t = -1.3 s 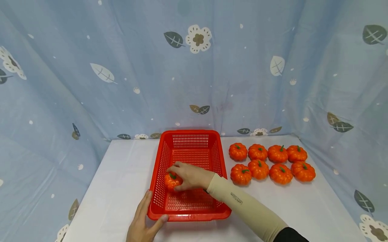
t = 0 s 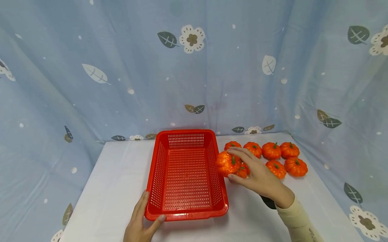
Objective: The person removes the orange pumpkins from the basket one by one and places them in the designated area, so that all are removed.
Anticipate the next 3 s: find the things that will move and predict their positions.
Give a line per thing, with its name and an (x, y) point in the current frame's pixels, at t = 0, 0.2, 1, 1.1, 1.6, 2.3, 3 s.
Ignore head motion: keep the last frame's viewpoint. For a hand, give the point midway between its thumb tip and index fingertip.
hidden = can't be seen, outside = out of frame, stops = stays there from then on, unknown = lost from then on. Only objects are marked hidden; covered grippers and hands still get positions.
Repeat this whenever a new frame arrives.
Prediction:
small orange pumpkin: (228, 163) (251, 161) (258, 185) stops
right hand: (227, 165) (250, 165) (256, 186) stops

